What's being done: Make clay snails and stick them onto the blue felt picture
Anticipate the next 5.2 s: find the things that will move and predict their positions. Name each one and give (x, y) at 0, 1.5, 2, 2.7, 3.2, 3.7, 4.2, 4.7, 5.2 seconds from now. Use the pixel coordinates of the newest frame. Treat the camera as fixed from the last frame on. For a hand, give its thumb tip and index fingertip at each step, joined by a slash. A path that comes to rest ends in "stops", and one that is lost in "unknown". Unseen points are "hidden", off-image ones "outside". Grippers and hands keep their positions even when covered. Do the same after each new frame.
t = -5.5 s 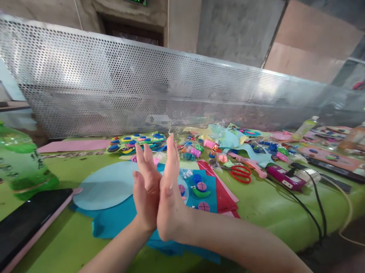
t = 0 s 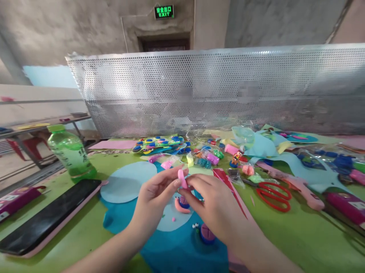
pink clay snail body: (182, 178) (189, 187) (190, 188) (185, 184) (184, 184) (184, 184) (183, 186) (184, 187) (185, 182)
blue clay shell disc: hidden (209, 187) (203, 175) (196, 173) (194, 172) (192, 173) (189, 176) (189, 177) (192, 174)
left hand: (181, 179)/(183, 168) (190, 181)/(189, 174) (191, 183)/(189, 179) (185, 180)/(183, 169) (184, 182)/(182, 173) (184, 180)/(181, 172) (183, 183)/(181, 174) (184, 182)/(182, 174) (178, 174)/(181, 176)
right hand: (182, 188)/(180, 187) (208, 189)/(208, 187) (202, 178)/(205, 173) (197, 174)/(199, 173) (195, 176)/(197, 173) (194, 171)/(193, 172) (191, 176)/(188, 167) (182, 193)/(184, 171) (184, 188)/(187, 168)

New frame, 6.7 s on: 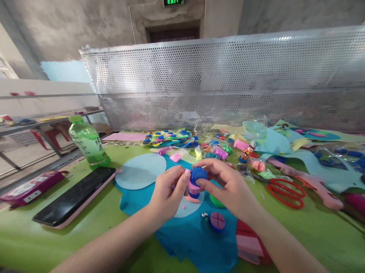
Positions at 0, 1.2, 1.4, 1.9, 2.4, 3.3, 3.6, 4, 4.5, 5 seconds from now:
blue clay shell disc: (198, 177) (197, 179) (197, 178) (198, 178) (197, 179) (192, 173) (193, 174) (195, 173) (192, 172) (194, 175)
left hand: (188, 170)/(186, 191) (185, 172)/(187, 186) (184, 169)/(186, 183) (182, 167)/(185, 182) (190, 169)/(191, 177) (190, 163)/(184, 175) (192, 165)/(186, 177) (193, 165)/(187, 178) (191, 164)/(186, 177) (195, 168)/(188, 179)
right hand: (196, 180)/(194, 169) (195, 184)/(193, 172) (196, 183)/(193, 170) (197, 183)/(194, 170) (197, 183)/(193, 168) (189, 190)/(204, 186) (191, 187)/(207, 188) (191, 186)/(210, 186) (191, 188)/(206, 179) (209, 180)/(209, 187)

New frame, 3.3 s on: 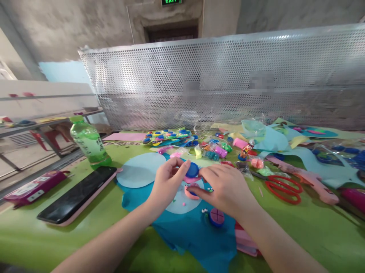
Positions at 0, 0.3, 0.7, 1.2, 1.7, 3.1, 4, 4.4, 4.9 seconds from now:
pink clay snail body: (191, 180) (191, 181) (193, 181) (192, 180) (195, 182) (198, 178) (205, 185) (230, 184) (234, 185)
blue clay shell disc: (192, 171) (193, 171) (195, 171) (192, 170) (195, 173) (204, 171) (210, 176) (231, 178) (236, 180)
left hand: (190, 161)/(184, 172) (191, 162)/(186, 174) (192, 162)/(187, 175) (190, 161)/(186, 174) (195, 165)/(187, 177) (196, 175)/(193, 190) (189, 169)/(190, 188) (190, 165)/(186, 182) (167, 143)/(161, 141)
right hand: (189, 186)/(204, 183) (191, 184)/(207, 184) (191, 182)/(209, 183) (191, 184)/(205, 176) (208, 177)/(209, 183) (206, 166)/(204, 168) (210, 169)/(210, 176) (227, 171)/(238, 182) (237, 163)/(242, 174)

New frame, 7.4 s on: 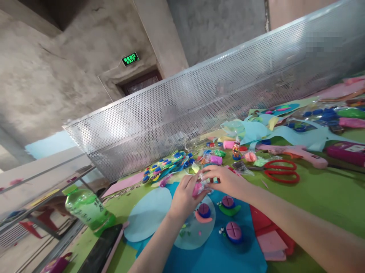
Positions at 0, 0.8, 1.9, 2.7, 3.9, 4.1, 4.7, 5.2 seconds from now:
small plastic bag of pink clay: (198, 187) (181, 177) (169, 187) (169, 187) (169, 187) (169, 187) (169, 187) hidden
small pinch of pink clay: hidden (216, 152) (203, 176) (196, 176) (205, 181) (205, 180) (206, 173) (210, 175)
left hand: (209, 190)/(203, 173) (190, 176)/(183, 167) (202, 181)/(202, 179) (196, 178)/(198, 175) (206, 183)/(209, 180) (206, 186)/(210, 184) (200, 176)/(201, 176) (178, 172)/(178, 174)
right hand: (205, 185)/(200, 184) (214, 156)/(215, 157) (202, 178)/(203, 176) (206, 164)/(202, 172) (204, 181)/(205, 184) (204, 183)/(207, 185) (207, 175)/(206, 177) (208, 172)/(213, 178)

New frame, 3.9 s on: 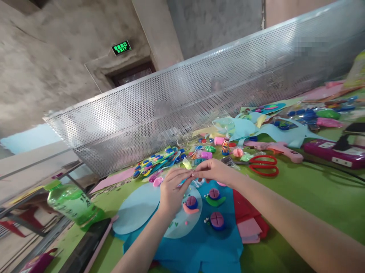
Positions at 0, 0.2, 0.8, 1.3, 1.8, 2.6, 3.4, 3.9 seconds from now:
small pinch of pink clay: (193, 175) (193, 174) (195, 168) (198, 169) hidden hidden hidden hidden
left hand: (194, 177)/(196, 174) (194, 180)/(197, 178) (188, 171)/(189, 171) (168, 167)/(168, 169) (167, 169)/(169, 168) (170, 171)/(169, 171) (173, 173)/(171, 176) (172, 172)/(172, 172)
right hand: (191, 175)/(193, 178) (192, 178)/(195, 179) (195, 169)/(195, 172) (197, 167)/(201, 172) (218, 162)/(216, 163) (216, 168)/(210, 169) (214, 169)/(207, 167) (219, 177)/(224, 175)

